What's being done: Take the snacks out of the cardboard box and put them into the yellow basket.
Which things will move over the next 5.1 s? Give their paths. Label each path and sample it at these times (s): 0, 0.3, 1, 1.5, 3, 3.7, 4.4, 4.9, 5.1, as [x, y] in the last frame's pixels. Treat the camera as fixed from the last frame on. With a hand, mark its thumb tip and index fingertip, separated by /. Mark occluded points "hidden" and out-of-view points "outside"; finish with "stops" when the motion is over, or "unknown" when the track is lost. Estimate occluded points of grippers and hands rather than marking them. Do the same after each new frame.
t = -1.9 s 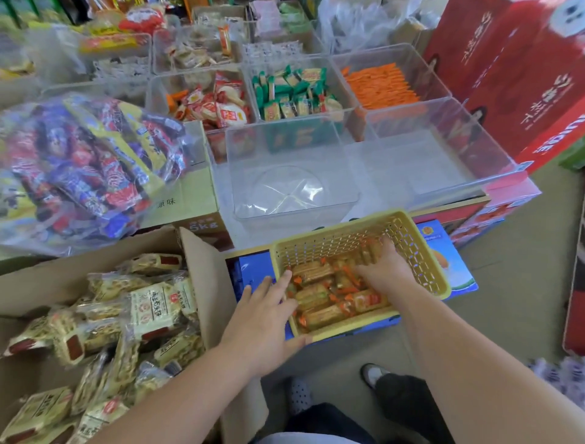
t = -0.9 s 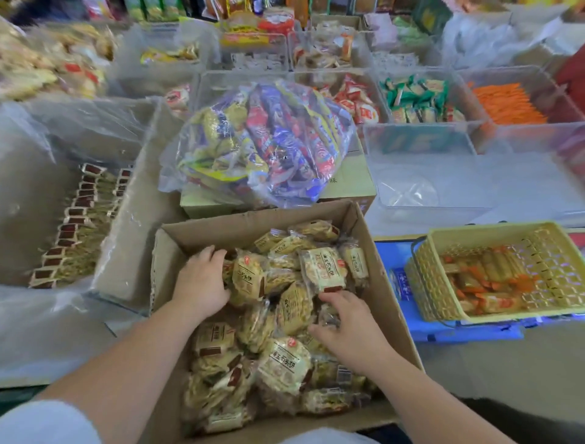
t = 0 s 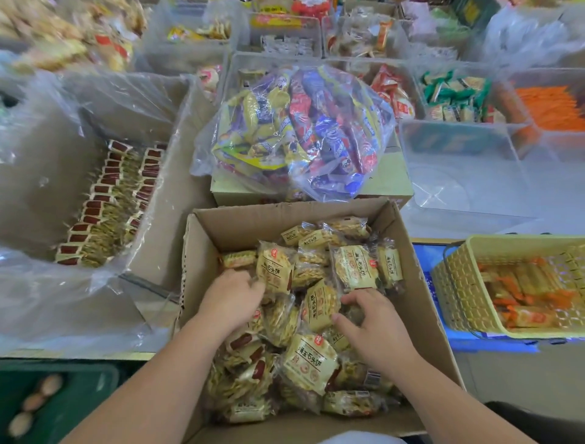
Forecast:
orange-wrapped snack pack: hidden hidden hidden [233, 269] [495, 286] stops
beige cracker packet: hidden hidden hidden hidden hidden hidden [340, 370] [352, 250] [308, 236]
left hand: [259, 279]/[252, 296] [253, 249]/[243, 245] [274, 269]/[263, 281] [250, 253]/[247, 262] [362, 325]/[351, 277] [318, 395]/[316, 296] [324, 390]/[302, 311] [291, 340]/[275, 297] [261, 319]/[245, 268]
right hand: [333, 312]/[339, 298] [335, 312]/[343, 300] [336, 316]/[342, 304] [330, 312]/[336, 304] [409, 283]/[402, 268] [355, 415]/[356, 316] [343, 390]/[357, 350] [348, 269]/[364, 257] [302, 248]/[315, 242]

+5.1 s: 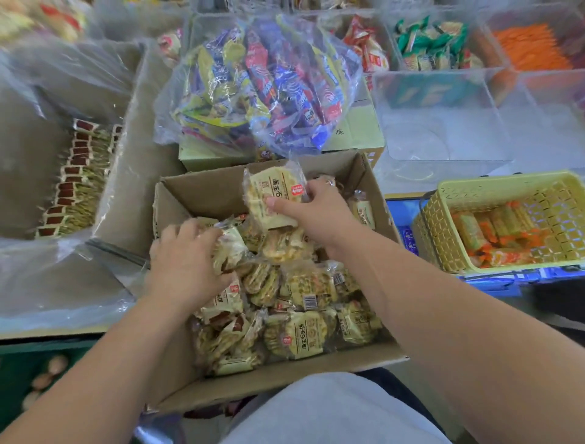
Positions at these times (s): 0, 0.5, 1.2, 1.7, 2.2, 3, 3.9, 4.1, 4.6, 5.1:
beige cracker packet: [274, 192] [242, 234] [242, 234] [242, 234] [242, 234] hidden hidden hidden hidden hidden
left hand: [237, 278]/[218, 232] [312, 335]/[288, 311] [289, 349]/[275, 332] [228, 338]/[217, 298] [321, 273]/[311, 239] [287, 268]/[272, 228] [285, 292]/[263, 271] [283, 246]/[267, 247] [303, 290]/[285, 265] [281, 320]/[272, 281]
right hand: [265, 200]/[281, 197] [328, 304]/[344, 304] [302, 283]/[326, 278] [301, 318]/[324, 313] [306, 325]/[313, 304] [281, 292]/[290, 252] [298, 260]/[296, 212] [313, 282]/[300, 238] [306, 285]/[339, 288] [318, 278]/[302, 234]

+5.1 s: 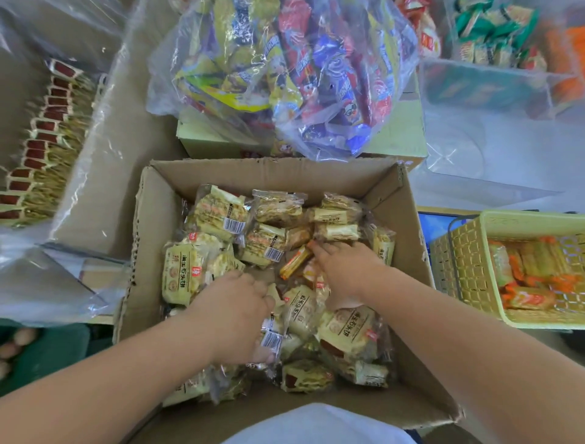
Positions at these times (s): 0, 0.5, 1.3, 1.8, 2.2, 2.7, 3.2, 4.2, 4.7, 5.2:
orange-wrapped snack packs: [300, 264] [299, 266] [298, 272] [323, 254] [375, 261] [385, 255] [454, 265] [437, 260] stops
left hand: [279, 351]/[272, 296] [282, 354]/[276, 299] [313, 279]/[311, 261] [296, 248]/[286, 236] [288, 238]/[283, 203] [295, 235]/[295, 203] [313, 222]/[307, 215] [301, 268]/[310, 235] [296, 277]/[295, 257] [284, 281]/[299, 242]
right hand: [325, 299]/[312, 243] [334, 271]/[298, 239] [315, 272]/[303, 254] [326, 282]/[334, 255] [380, 284]/[391, 244] [379, 283]/[385, 245] [438, 282]/[433, 267] [413, 283]/[427, 265] [410, 283]/[426, 261] [412, 282]/[425, 269]

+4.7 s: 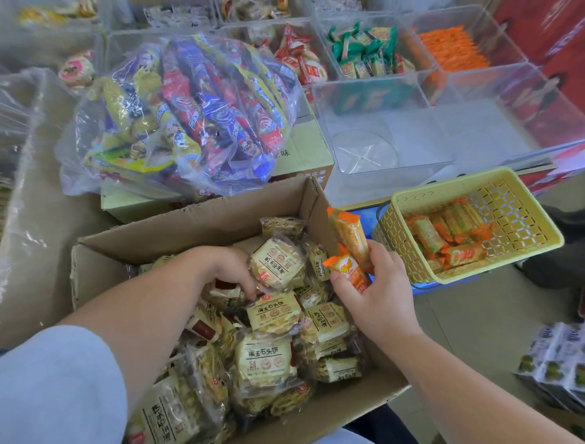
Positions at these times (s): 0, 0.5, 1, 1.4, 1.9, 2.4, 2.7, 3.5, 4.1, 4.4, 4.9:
orange-wrapped snack packs: [349, 250] [350, 249] [454, 230] [472, 229] [486, 240] hidden hidden hidden hidden hidden hidden
orange-wrapped snack packs: hidden [248, 286] [323, 251] [444, 236] [462, 229] hidden hidden hidden hidden hidden hidden
left hand: [254, 303]/[252, 284] [241, 310]/[246, 269] [338, 256]/[331, 237] [457, 245]/[445, 225] [485, 245]/[447, 209] [255, 298]/[224, 273] [222, 321]/[184, 282] [222, 316]/[194, 285] [214, 313]/[188, 285] [224, 335]/[187, 280] [275, 418]/[263, 334]
right hand: [335, 275]/[348, 251] [337, 273]/[349, 258] [453, 252]/[451, 245] [484, 244]/[469, 212] [488, 232]/[475, 215] [364, 253]/[363, 244] [294, 276]/[303, 253] [269, 285]/[302, 277] [254, 223]/[261, 246] [282, 262]/[298, 260] [303, 360]/[296, 367]

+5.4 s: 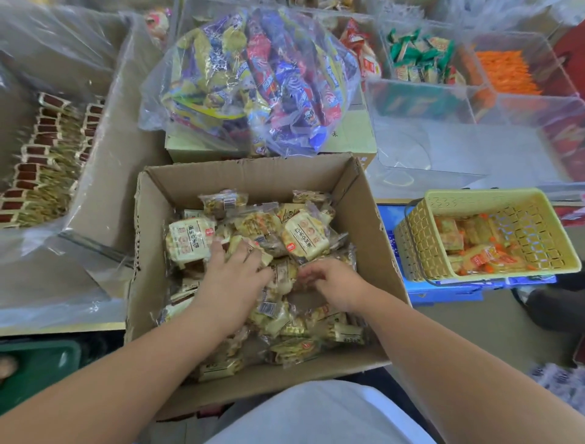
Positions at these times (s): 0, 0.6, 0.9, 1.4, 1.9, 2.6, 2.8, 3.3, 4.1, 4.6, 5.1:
orange-wrapped snack packs: hidden hidden hidden hidden hidden [307, 292] [313, 310] [307, 317] [350, 289] [480, 225] hidden
left hand: [243, 294]/[264, 267] [227, 282]/[259, 257] [232, 285]/[259, 256] [230, 286]/[259, 258] [237, 287]/[260, 257] [245, 299]/[266, 266] [241, 289]/[262, 259] [228, 303]/[216, 261] [278, 321]/[274, 245] [329, 315]/[300, 258] [316, 308]/[256, 277]
right hand: [322, 282]/[300, 275] [315, 309]/[319, 304] [322, 316]/[331, 317] [289, 340]/[292, 313] [272, 338]/[291, 336] [307, 281]/[313, 278] [301, 296]/[320, 291] [290, 302]/[312, 291] [351, 271]/[346, 249] [465, 221]/[476, 225] [434, 245]/[425, 229]

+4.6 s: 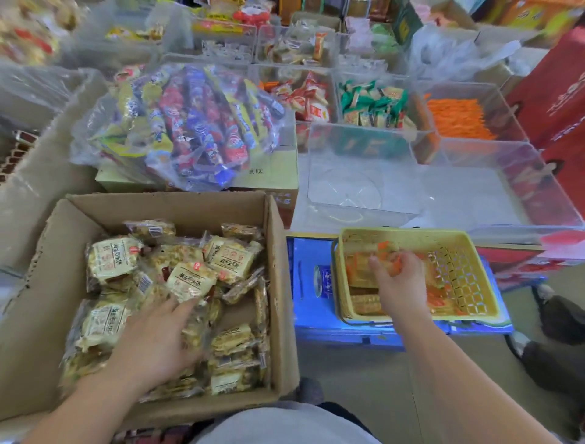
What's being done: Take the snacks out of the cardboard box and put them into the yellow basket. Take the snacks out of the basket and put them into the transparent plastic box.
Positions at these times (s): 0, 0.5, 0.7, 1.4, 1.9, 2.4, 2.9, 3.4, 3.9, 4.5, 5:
beige cracker packet: hidden [192, 343] [190, 342] [130, 333] [139, 297] [327, 260] [392, 237] [328, 190] [350, 202] [348, 209] [339, 209]
beige cracker packet: hidden hidden hidden [221, 351] [223, 300] [399, 235] [461, 218] [438, 201] [450, 194] [399, 177] [357, 213]
left hand: [216, 348]/[201, 287] [202, 339]/[150, 304] [209, 335]/[150, 306] [142, 336]/[113, 326] [133, 299]/[138, 284] [332, 255]/[317, 243] [404, 233]/[378, 223] [336, 184]/[322, 182] [356, 197]/[350, 198] [353, 204]/[339, 202] [346, 205]/[326, 206]
right hand: [372, 257]/[385, 262] [321, 280]/[320, 263] [249, 326]/[241, 309] [225, 362]/[214, 331] [235, 294]/[229, 298] [421, 224]/[409, 220] [470, 242]/[484, 229] [456, 201]/[450, 202] [455, 214]/[457, 188] [406, 187]/[408, 177] [372, 215]/[361, 208]

